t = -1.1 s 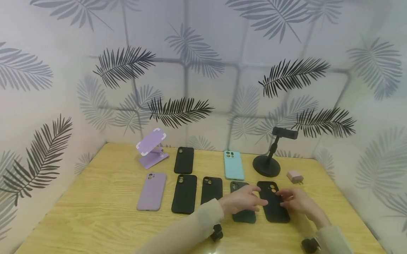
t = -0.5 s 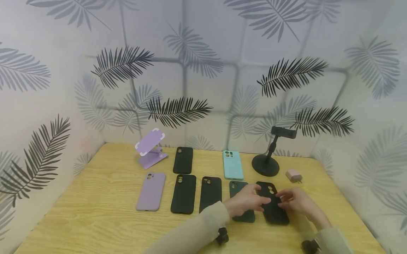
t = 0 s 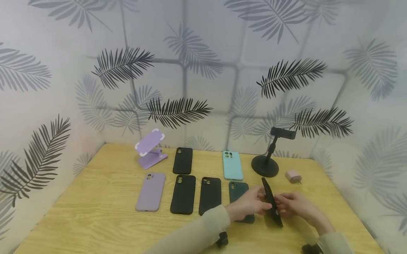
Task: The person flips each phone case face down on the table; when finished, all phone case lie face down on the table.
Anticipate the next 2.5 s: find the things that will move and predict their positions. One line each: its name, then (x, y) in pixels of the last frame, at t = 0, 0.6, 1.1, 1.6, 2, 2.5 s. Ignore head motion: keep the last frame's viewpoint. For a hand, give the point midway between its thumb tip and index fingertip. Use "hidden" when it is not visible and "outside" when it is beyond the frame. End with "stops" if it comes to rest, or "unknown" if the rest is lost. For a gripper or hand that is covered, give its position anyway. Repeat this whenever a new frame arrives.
left hand: (266, 191) (269, 193) (266, 197) (261, 197) (259, 197) (249, 188)
right hand: (268, 192) (267, 187) (273, 187) (275, 195) (275, 198) (269, 186)

